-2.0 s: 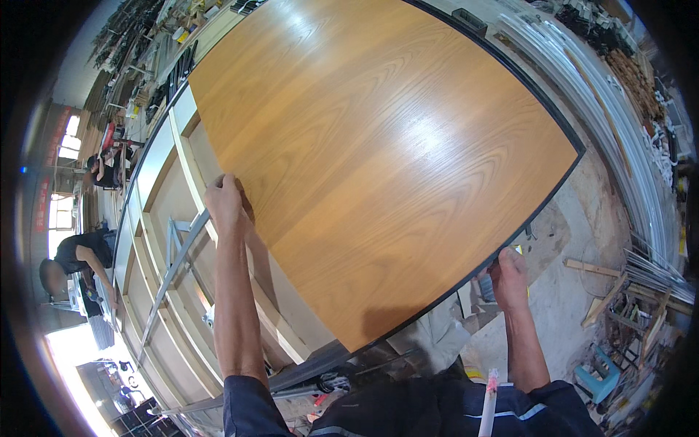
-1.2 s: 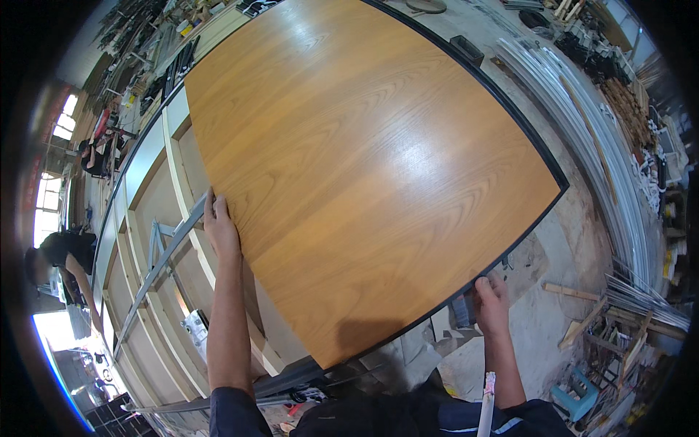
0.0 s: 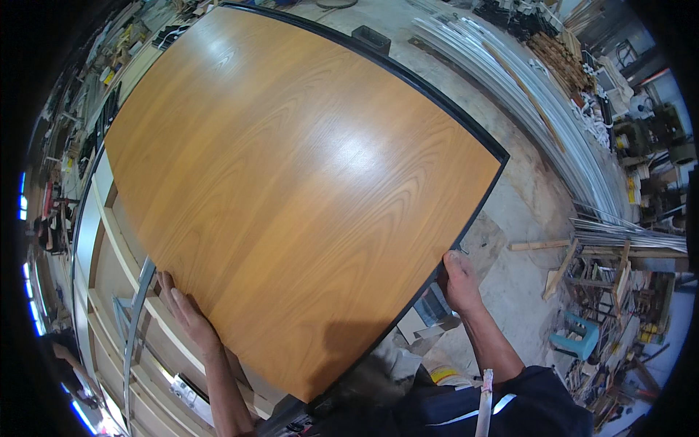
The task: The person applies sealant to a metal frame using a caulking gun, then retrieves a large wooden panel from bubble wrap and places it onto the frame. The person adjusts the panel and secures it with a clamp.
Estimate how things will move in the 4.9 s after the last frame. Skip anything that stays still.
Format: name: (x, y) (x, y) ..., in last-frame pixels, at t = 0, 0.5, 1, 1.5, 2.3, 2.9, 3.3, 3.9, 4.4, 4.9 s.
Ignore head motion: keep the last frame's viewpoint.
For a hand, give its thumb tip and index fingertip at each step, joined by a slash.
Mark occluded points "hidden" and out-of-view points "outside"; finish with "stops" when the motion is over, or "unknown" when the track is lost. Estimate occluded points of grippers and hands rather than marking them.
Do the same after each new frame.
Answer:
large wood-grain panel: (289, 180) (269, 173) (243, 165) (264, 162) (284, 169) (245, 189) (271, 205) (282, 242) stops
left hand: (174, 291)/(164, 272) (178, 288)/(165, 276) (182, 293)/(171, 276) (186, 283)/(175, 267) (203, 266)/(180, 251) (216, 257)/(183, 244) (203, 247)/(181, 238) (246, 394)/(243, 377) outside/(326, 436) outside
right hand: (447, 249)/(428, 261) (421, 78)/(417, 80) (393, 68)/(394, 71) (410, 34)/(401, 36) (460, 218)/(447, 231) (476, 207)/(457, 208) (466, 208)/(450, 212) (492, 364)/(489, 355) (446, 361)/(445, 348) (439, 344)/(434, 333)

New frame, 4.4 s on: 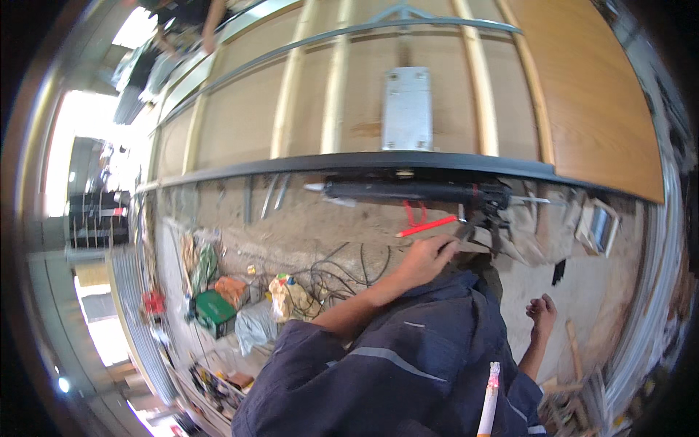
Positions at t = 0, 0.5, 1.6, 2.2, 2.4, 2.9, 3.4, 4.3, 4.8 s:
long black trim strip: hidden hidden hidden (564, 252) (564, 252) (564, 252) (564, 252) (565, 257) (555, 268)
left hand: (455, 247)/(456, 242) (443, 275)/(442, 269) (487, 301)/(486, 298) (540, 285)/(532, 286) (540, 255)/(534, 257) (527, 261)/(523, 263) (540, 263)/(531, 262) (545, 263)/(537, 266) (536, 310)/(531, 310)
right hand: (540, 300)/(541, 294) (544, 285)/(544, 277) (527, 376)/(529, 369) (541, 380)/(539, 378) (544, 380)/(542, 377) (527, 382)/(524, 380) (550, 344)/(546, 341) (544, 273)/(542, 268) (544, 280)/(538, 280)

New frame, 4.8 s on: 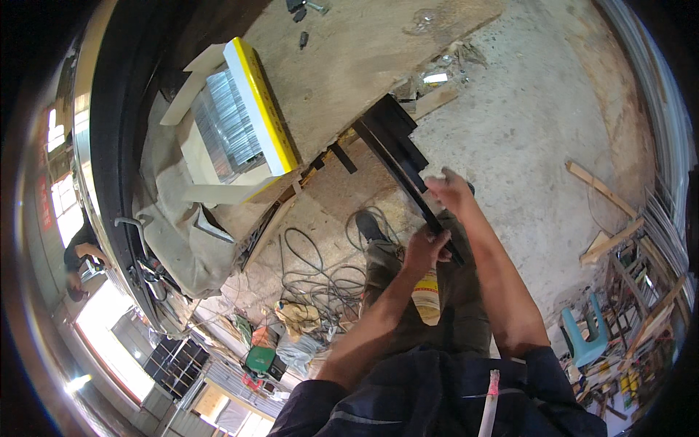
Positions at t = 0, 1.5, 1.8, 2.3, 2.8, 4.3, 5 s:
long black trim strip: (395, 173) outside (67, 278) (49, 221) (56, 162) (83, 143) (88, 144)
left hand: (446, 232)/(444, 231) (271, 370)/(261, 351) (179, 334)/(159, 310) (117, 263)/(111, 243) (99, 195)/(103, 178) (102, 168)/(103, 152) (101, 188)/(103, 161)
right hand: (427, 181)/(428, 179) outside (418, 379)/(414, 363) (258, 159)/(256, 140) (199, 129)/(200, 120) (221, 191)/(228, 170) (141, 87)/(170, 95)

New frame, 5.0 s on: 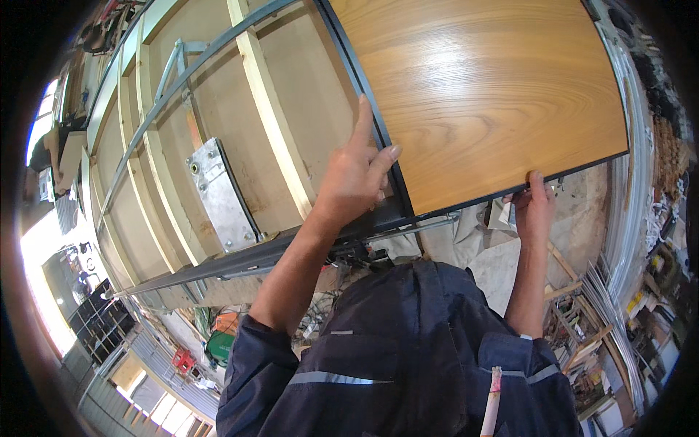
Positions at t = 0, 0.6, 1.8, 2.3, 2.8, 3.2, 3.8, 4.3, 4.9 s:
long black trim strip: (352, 66) (328, 21) (332, 21) (340, 11) (330, 3) (330, 3) (330, 3) (330, 3) hidden
left hand: (394, 152)/(361, 107) (360, 89)/(320, 51) outside outside (371, 33)/(336, 18) (394, 266)/(384, 254) (385, 319)/(386, 317) (372, 324)/(373, 320) (400, 347)/(404, 343)
right hand: (538, 171)/(522, 171) (540, 167)/(523, 167) (540, 185)/(528, 184) (540, 182)/(529, 179) (539, 162)/(526, 159) (540, 136)/(524, 138) (542, 122)/(530, 127) (489, 249)/(486, 240) (440, 287)/(442, 283)

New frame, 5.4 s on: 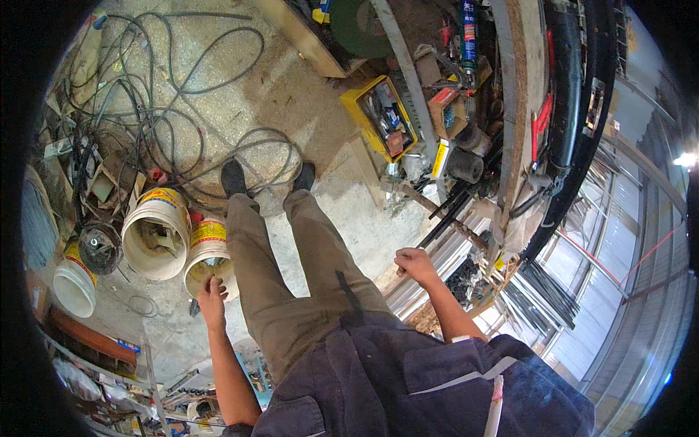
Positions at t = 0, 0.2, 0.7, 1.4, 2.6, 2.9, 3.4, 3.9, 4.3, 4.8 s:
left hand: (212, 279)/(214, 276) (210, 264)/(211, 260) (217, 267)/(214, 262) (241, 277)/(239, 273) (243, 270)/(240, 268) (216, 258)/(219, 257) (124, 293)/(115, 259) (194, 230)/(190, 206) (207, 207)/(203, 175) (283, 161)/(281, 146)
right hand: (396, 261)/(394, 259) (396, 256)/(394, 253) (444, 196)/(442, 195) (476, 139)/(490, 139) (417, 176)/(420, 167) (373, 201)/(371, 196) (359, 213)/(358, 209) (352, 225)/(350, 223) (344, 226)/(341, 223) (505, 227)/(499, 223)

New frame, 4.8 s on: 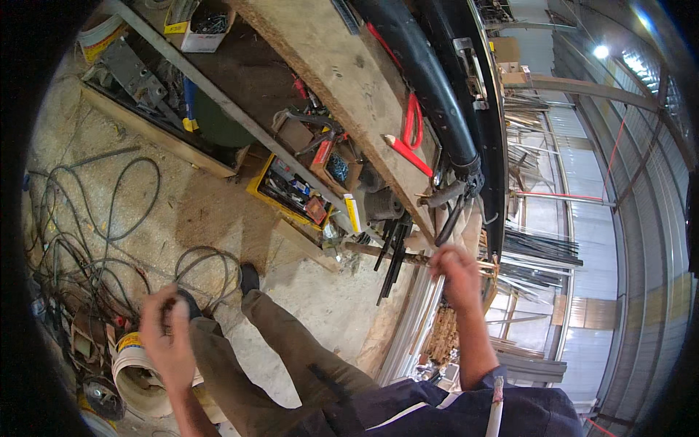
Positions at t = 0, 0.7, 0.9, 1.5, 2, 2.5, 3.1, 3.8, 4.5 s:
black caulking gun: (439, 98) (444, 105) (446, 108) (443, 130) (414, 80) (403, 46) (459, 99) (424, 63) (397, 64)
left hand: (179, 310)/(173, 295) (241, 342)/(239, 341) (243, 342)/(242, 342) (248, 338)/(249, 339) (248, 334)/(249, 337) (249, 331)/(248, 331) (245, 333)/(246, 330) (223, 380)/(234, 381) (212, 382)/(211, 380)
right hand: (437, 258)/(428, 256) (454, 210)/(460, 222) (457, 212)/(457, 222) (434, 238)/(427, 243) (439, 212)/(431, 214) (439, 197)/(431, 202) (450, 182)/(444, 184) (440, 169)/(441, 181) (424, 173)/(420, 180)

